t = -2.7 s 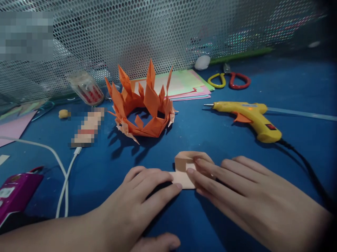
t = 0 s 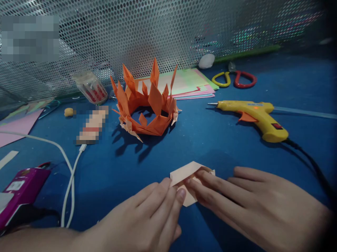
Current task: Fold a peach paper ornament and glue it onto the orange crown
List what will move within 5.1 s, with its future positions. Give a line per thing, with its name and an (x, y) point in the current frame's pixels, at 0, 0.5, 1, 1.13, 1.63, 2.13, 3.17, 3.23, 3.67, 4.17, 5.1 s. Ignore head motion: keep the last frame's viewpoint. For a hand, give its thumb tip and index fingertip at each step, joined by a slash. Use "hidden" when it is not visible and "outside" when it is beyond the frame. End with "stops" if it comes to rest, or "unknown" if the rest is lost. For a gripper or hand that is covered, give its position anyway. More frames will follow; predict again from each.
left hand: (178, 224)/(183, 196) (177, 215)/(191, 182) (180, 220)/(182, 191) (180, 220)/(183, 191) (180, 220)/(179, 190) (173, 214)/(169, 195) (169, 190)/(175, 168) (171, 193)/(180, 176) (177, 204)/(182, 187) (179, 205)/(181, 196) (173, 182)/(177, 185)
right hand: (222, 197)/(189, 186) (223, 198)/(189, 186) (209, 194)/(194, 185) (205, 193)/(185, 178) (209, 192)/(186, 177) unknown

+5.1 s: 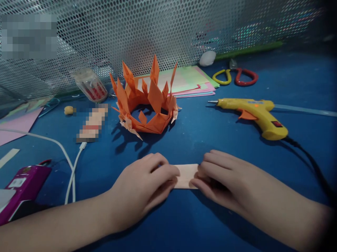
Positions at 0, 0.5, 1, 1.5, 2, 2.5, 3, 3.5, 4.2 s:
peach paper ornament: (186, 176) (183, 176) (188, 177) (198, 197) (200, 205) (189, 171) (189, 174) (184, 169) (189, 169)
left hand: (172, 179)/(176, 182) (173, 203)/(183, 193) (166, 189)/(177, 189) (181, 219)/(191, 192) (189, 238)/(195, 192) (186, 216)/(194, 170) (186, 185)/(181, 187) (179, 172)/(182, 168) (181, 174)/(184, 176)
right hand: (196, 174)/(204, 188) (200, 183)/(192, 187) (208, 177)/(200, 182) (201, 182)/(191, 184) (210, 190)/(198, 200) (210, 181)/(198, 182) (202, 188)/(192, 182) (195, 170)/(191, 173) (202, 169)/(187, 167)

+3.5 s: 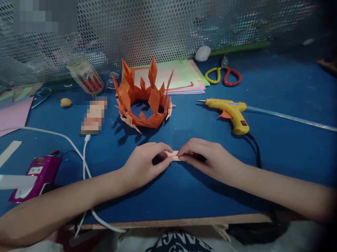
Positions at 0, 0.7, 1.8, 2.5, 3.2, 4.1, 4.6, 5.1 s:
peach paper ornament: (175, 156) (178, 156) (179, 155) (175, 131) (185, 134) stops
left hand: (170, 159)/(173, 156) (172, 160)/(174, 161) (162, 174)/(166, 165) (170, 136)/(159, 123) (188, 133)/(181, 122) (181, 135)/(184, 126) (184, 137)/(183, 120) (179, 137)/(189, 129)
right hand: (182, 157)/(179, 159) (187, 156)/(177, 155) (208, 167)/(186, 160) (182, 128)/(179, 133) (187, 131)/(181, 116) (192, 131)/(187, 129) (193, 130)/(186, 129) (193, 130)/(189, 132)

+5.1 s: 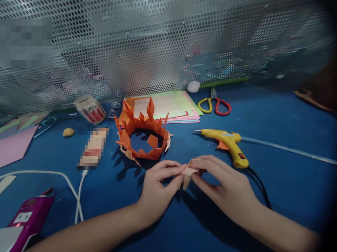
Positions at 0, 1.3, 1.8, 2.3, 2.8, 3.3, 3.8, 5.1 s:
peach paper ornament: (187, 174) (182, 169) (181, 171) (178, 171) (182, 177) (181, 181) (185, 171) (182, 170)
left hand: (181, 175)/(191, 168) (187, 168)/(183, 161) (183, 164)/(181, 160) (180, 167)/(185, 159) (187, 179)/(187, 163) (185, 179)/(189, 166) (193, 184)/(183, 158) (190, 175)/(184, 167)
right hand: (194, 170)/(191, 172) (191, 177)/(179, 169) (193, 167)/(198, 161) (182, 174)/(179, 164) (182, 176)/(183, 165) (182, 187)/(190, 172) (185, 174)/(189, 163) (188, 171)/(182, 166)

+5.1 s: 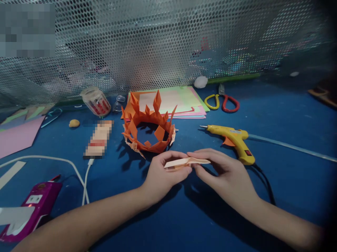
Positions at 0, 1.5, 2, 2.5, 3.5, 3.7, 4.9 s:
peach paper ornament: (187, 163) (187, 166) (195, 174) (189, 177) (189, 168) (190, 168) (191, 177)
left hand: (196, 168)/(189, 160) (196, 170)/(182, 153) (201, 179)/(188, 157) (191, 169)/(192, 161) (186, 168)/(186, 169) (184, 167)/(187, 168) (188, 171)/(189, 162)
right hand: (193, 164)/(187, 159) (189, 165)/(194, 158) (190, 167)/(189, 164) (193, 169)/(198, 166) (199, 167)/(190, 168) (198, 169)/(186, 167) (194, 168)/(192, 171)

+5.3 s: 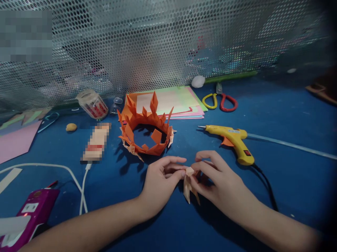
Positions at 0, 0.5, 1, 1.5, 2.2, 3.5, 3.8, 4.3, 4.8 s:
peach paper ornament: (190, 180) (188, 174) (181, 170) (181, 171) (181, 176) (186, 176) (188, 169) stops
left hand: (188, 172)/(187, 161) (192, 174)/(182, 157) (181, 161)/(171, 148) (183, 162)/(171, 148) (185, 170)/(181, 156) (192, 176)/(179, 153) (187, 171)/(176, 157) (184, 172)/(188, 171) (183, 171)/(183, 169)
right hand: (192, 171)/(192, 176) (191, 172)/(187, 176) (192, 177)/(175, 165) (186, 170)/(189, 178) (189, 172)/(187, 180) (189, 172)/(195, 180) (190, 167)/(194, 177) (191, 173)/(190, 175) (190, 171)/(191, 177)

